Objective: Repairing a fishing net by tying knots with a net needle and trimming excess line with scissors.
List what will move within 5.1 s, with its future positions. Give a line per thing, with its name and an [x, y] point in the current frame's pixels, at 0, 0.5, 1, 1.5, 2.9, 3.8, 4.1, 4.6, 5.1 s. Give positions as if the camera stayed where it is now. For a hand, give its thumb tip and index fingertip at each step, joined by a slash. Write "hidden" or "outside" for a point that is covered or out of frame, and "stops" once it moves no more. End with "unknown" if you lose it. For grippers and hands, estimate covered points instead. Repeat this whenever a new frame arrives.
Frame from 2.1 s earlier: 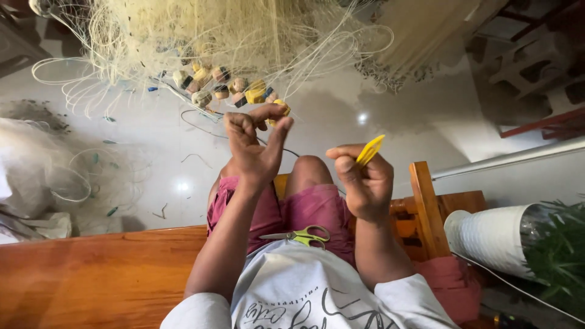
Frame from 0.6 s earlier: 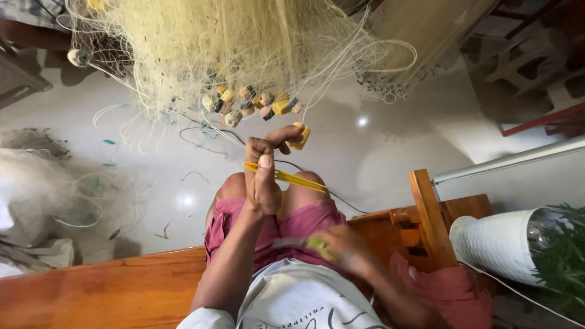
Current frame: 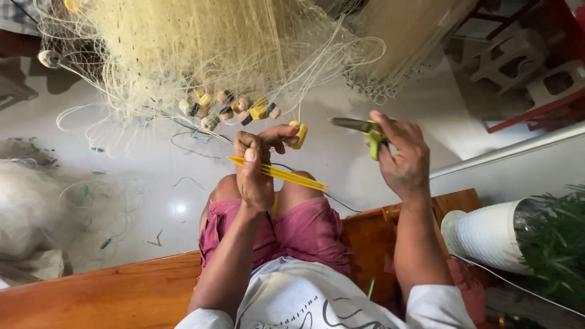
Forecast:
yellow net needle: [278, 174] [275, 174] [273, 176] [272, 178] [323, 139] [477, 121] [474, 107] [440, 107] [354, 128]
green-handled scissors: [367, 131] [338, 141] [330, 137] [329, 139] [296, 255] stops
yellow net float: [298, 134] [286, 136] [281, 141] [282, 144] [338, 139] [495, 112] [485, 94] [448, 88] [335, 83]
pale yellow fishing net with line: [210, 50] [190, 51] [187, 54] [201, 57] [202, 43] [200, 43] [216, 47] [231, 48] [225, 47]
left hand: [249, 150]/[261, 153] [243, 152]/[254, 154] [242, 154]/[253, 157] [245, 158]/[256, 160] [339, 140]/[340, 129] [247, 64]/[265, 57] [214, 132]/[227, 130] [219, 164]/[226, 155] [318, 151]/[334, 145]
right hand: [366, 139]/[374, 114] [345, 150]/[342, 126] [337, 148]/[333, 122] [337, 149]/[333, 123] [335, 163]/[333, 141] [464, 97]/[465, 92] [459, 84]/[459, 81] [427, 85]/[423, 92] [361, 152]/[330, 148]

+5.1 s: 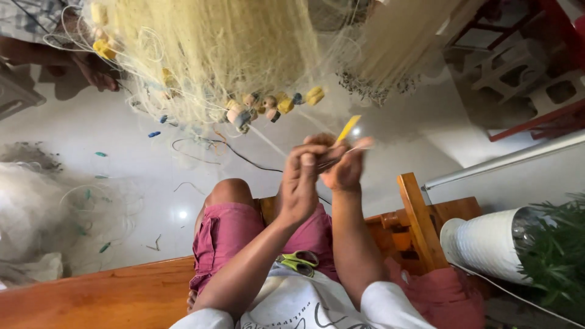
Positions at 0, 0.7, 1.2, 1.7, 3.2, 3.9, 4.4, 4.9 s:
yellow net needle: [346, 133] [419, 122] [440, 117] [357, 149] [347, 128] [509, 136] [512, 101] [432, 118]
pink and grey net float: [239, 117] [239, 117] [294, 162] [304, 164] hidden [478, 78] [452, 50] [364, 115]
yellow net float: [104, 49] [104, 49] [104, 49] [104, 49] [104, 49] [104, 49] [20, 94] [56, 165]
pale yellow fishing net with line: [219, 55] [211, 38] [222, 48] [231, 50] [221, 58] [228, 53] [216, 53] [205, 51]
left hand: [309, 155]/[324, 149] [338, 120]/[344, 108] [283, 147]/[275, 138] [296, 158]/[287, 149] [258, 172]/[271, 165] [282, 99]/[292, 85] [79, 83]/[34, 51] unknown
right hand: [353, 157]/[323, 153] [413, 103]/[404, 96] [446, 96]/[436, 89] [374, 133]/[345, 132] [340, 107]/[327, 119] [527, 110]/[510, 103] [550, 59]/[527, 57] [437, 92]/[429, 88]

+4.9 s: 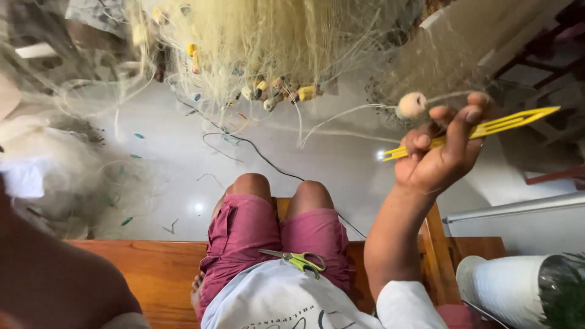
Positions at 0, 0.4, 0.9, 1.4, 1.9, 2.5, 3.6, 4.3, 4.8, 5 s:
yellow net needle: [470, 133] [471, 131] [430, 155] [389, 172] [367, 163] [341, 165] [364, 185] [377, 142] [368, 149] [366, 155]
pink and grey net float: [411, 105] [429, 96] [407, 102] [374, 114] [358, 106] [322, 110] [349, 130] [367, 109] [352, 115] [350, 120]
yellow net float: [139, 116] [154, 167] [145, 170] [211, 92] stops
pale yellow fishing net with line: [265, 46] [244, 59] [234, 67] [236, 54] [232, 52] [220, 67] [246, 94] [263, 77] [266, 78] [264, 83]
right hand: [479, 108]/[471, 104] [473, 107]/[474, 107] [424, 135]/[432, 133] [384, 155]/[389, 147] [359, 147]/[364, 137] [329, 152]/[333, 144] [353, 171]/[356, 163] [344, 134]/[362, 116] [341, 144]/[357, 126] [347, 153]/[360, 132]

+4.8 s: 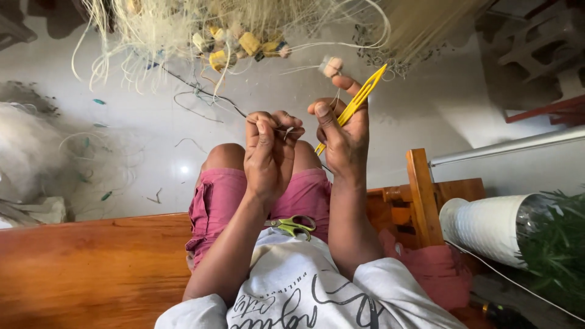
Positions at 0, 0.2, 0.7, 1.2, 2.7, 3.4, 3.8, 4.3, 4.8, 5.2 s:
yellow net needle: [352, 108] [350, 115] [353, 127] [348, 131] [355, 129] [352, 127] [346, 118] [336, 119] [305, 221] [305, 223]
pink and grey net float: [332, 67] [330, 72] [332, 81] [320, 84] [326, 83] [323, 79] [320, 67] [308, 67] [255, 100] [255, 100]
pale yellow fishing net with line: [219, 23] [219, 30] [207, 44] [195, 45] [206, 43] [203, 41] [193, 28] [193, 16] [197, 13] [191, 12]
left hand: [258, 124]/[269, 126] [254, 128]/[266, 130] [285, 136]/[278, 136] [306, 141]/[275, 143] [304, 139]/[270, 128] [299, 141]/[265, 134] [277, 127]/[250, 124] [282, 123]/[238, 119] [285, 124]/[252, 100] [262, 119]/[266, 120]
right hand: [321, 104]/[339, 80] [328, 114]/[342, 87] [333, 123]/[346, 100] [309, 129]/[341, 97] [319, 127]/[347, 100] [322, 119]/[346, 96] [319, 109]/[339, 88] [308, 115]/[328, 93] [307, 232]/[304, 224] [302, 236]/[297, 221]

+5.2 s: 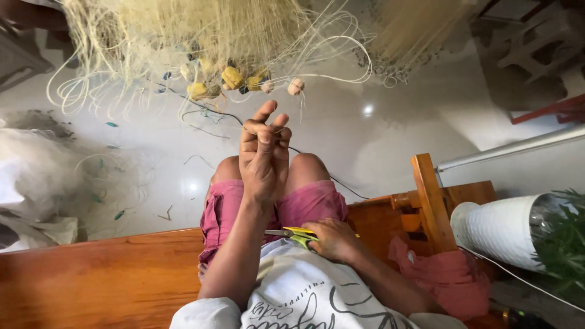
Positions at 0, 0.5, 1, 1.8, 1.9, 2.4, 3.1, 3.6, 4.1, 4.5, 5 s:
yellow net needle: [311, 231] [351, 209] [325, 199] [325, 202] [326, 201] [334, 192] [341, 172] [319, 164] [320, 170] [325, 171] [342, 170]
green-handled scissors: [297, 236] [332, 220] [290, 196] [288, 198] [289, 197] [298, 188] [310, 156] [289, 149] [289, 155] [295, 157] [318, 170]
pale yellow fishing net with line: [197, 38] [164, 39] [145, 48] [183, 61] [188, 61] [197, 58] [176, 37] [167, 46] [173, 60] [186, 62] [185, 55]
left hand: [265, 130]/[268, 132] [243, 137]/[246, 137] [233, 141]/[232, 141] [232, 161]/[235, 159] [231, 162]/[234, 161] [237, 153]/[241, 154] [239, 115]/[243, 110] [236, 131]/[241, 126] [239, 143]/[243, 138] [243, 146]/[248, 142] [240, 140]/[246, 139]
right hand: [309, 244]/[303, 229] [330, 238]/[322, 206] [300, 229]/[286, 199] [302, 227]/[280, 197] [303, 225]/[280, 195] [314, 216]/[289, 188] [321, 184]/[305, 147] [319, 173]/[293, 137] [320, 179]/[293, 145] [330, 178]/[300, 145] [322, 196]/[305, 172]

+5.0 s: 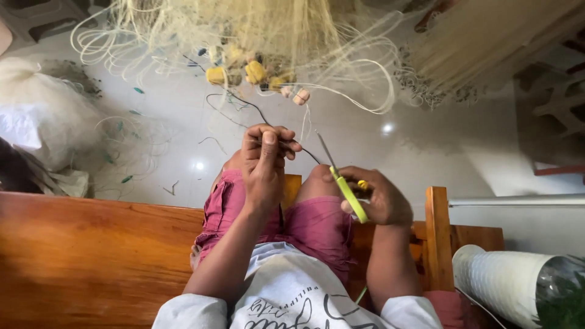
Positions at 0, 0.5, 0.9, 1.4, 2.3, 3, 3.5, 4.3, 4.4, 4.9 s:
yellow net needle: [363, 186] [359, 192] [350, 190] [339, 192] [343, 195] [351, 198] [352, 196] [356, 197] [356, 188] [370, 170]
green-handled scissors: [340, 180] [337, 183] [325, 178] [310, 182] [311, 187] [319, 190] [317, 188] [333, 193] [340, 174] [360, 153]
pale yellow fishing net with line: [233, 37] [236, 23] [231, 26] [233, 46] [239, 47] [242, 39] [248, 42] [231, 47] [233, 47] [239, 40]
left hand: [268, 134]/[273, 133] [289, 117]/[285, 104] [281, 115]/[284, 115] [273, 133]/[278, 133] [273, 145]/[278, 148] [270, 134]/[275, 140] [275, 140]/[279, 145] [259, 145]/[273, 140] [260, 147]/[277, 141] [279, 149]/[287, 144]
right hand: [338, 207]/[325, 179] [343, 216]/[321, 193] [331, 210]/[310, 189] [319, 211]/[300, 197] [319, 216]/[300, 199] [328, 220]/[307, 202] [325, 217]/[306, 199] [325, 219]/[320, 186] [322, 207]/[327, 173] [316, 168]/[338, 139]

